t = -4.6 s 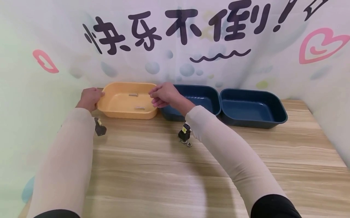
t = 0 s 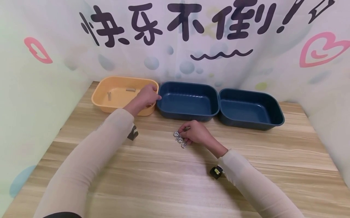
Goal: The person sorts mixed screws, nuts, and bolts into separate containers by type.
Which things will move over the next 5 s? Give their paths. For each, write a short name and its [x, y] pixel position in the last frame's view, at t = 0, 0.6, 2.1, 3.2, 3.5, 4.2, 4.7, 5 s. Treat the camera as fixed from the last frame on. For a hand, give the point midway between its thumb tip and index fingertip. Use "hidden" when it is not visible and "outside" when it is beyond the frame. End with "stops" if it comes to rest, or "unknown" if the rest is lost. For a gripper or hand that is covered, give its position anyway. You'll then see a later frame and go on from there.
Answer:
small thin screw: hidden hidden [181, 109] [189, 95] [189, 98] [191, 105] stops
right hand: [179, 135] [180, 135] [182, 109] [188, 96] [182, 107] [173, 137] [176, 138] [179, 139]

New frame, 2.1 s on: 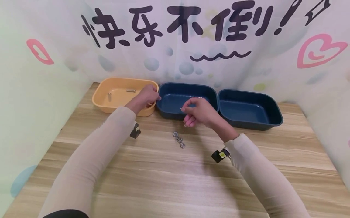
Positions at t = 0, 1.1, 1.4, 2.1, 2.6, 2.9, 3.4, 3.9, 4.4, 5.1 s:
small thin screw: [181, 109] [188, 96] [189, 99] [190, 105] stops
right hand: [182, 109] [188, 96] [182, 107] [173, 137] [176, 138] [179, 139] [178, 141] [175, 136] [173, 129] [183, 101]

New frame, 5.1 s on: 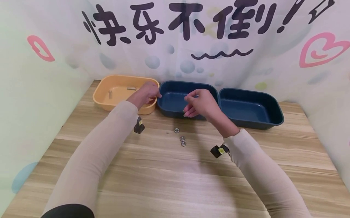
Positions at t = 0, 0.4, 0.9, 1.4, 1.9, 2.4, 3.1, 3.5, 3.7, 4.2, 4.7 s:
small thin screw: [186, 98] [196, 87] [192, 110] stops
small thin screw: [168, 133] [168, 133] [168, 133] [168, 133] [168, 133] [168, 133] [168, 132] [167, 132] [167, 132] [168, 132] [168, 120]
right hand: [184, 99] [193, 88] [195, 86] [191, 90] [181, 102] [172, 119] [168, 129] [166, 132] [167, 132] [167, 133] [167, 121]

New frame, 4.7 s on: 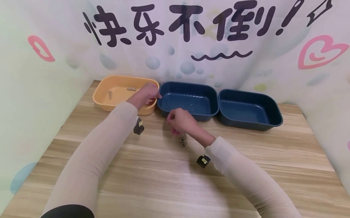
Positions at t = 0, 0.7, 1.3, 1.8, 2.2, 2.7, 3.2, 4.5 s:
small thin screw: [168, 121] [178, 98] [194, 88] [189, 108] stops
left hand: [160, 95] [159, 95] [159, 96] [159, 95] [160, 84] [173, 109] [179, 139] [182, 141]
right hand: [167, 122] [177, 97] [192, 88] [195, 89] [214, 84] [256, 85] [281, 99] [274, 108]

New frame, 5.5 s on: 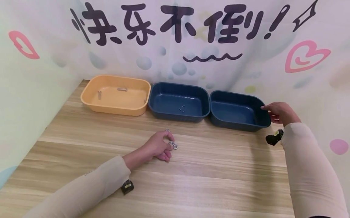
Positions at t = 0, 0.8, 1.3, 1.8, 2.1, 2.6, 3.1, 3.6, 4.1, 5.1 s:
silver hex nut: [171, 144] [192, 107] [213, 101] [221, 108] hidden hidden hidden hidden hidden hidden
left hand: [174, 145] [195, 108] [215, 103] [221, 106] [220, 106] [222, 107] [225, 106] [205, 110] [190, 130] [176, 150]

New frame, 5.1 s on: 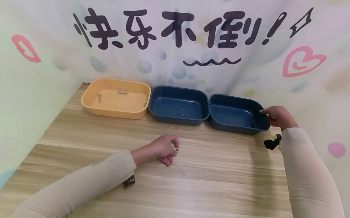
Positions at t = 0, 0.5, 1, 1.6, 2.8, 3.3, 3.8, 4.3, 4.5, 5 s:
silver hex nut: [176, 150] [176, 149] [177, 149] [181, 145] [222, 118] [220, 113] hidden hidden hidden [222, 117]
left hand: [176, 152] [177, 152] [177, 152] [182, 147] [221, 120] [220, 111] [222, 110] [225, 110] [224, 110] [215, 109]

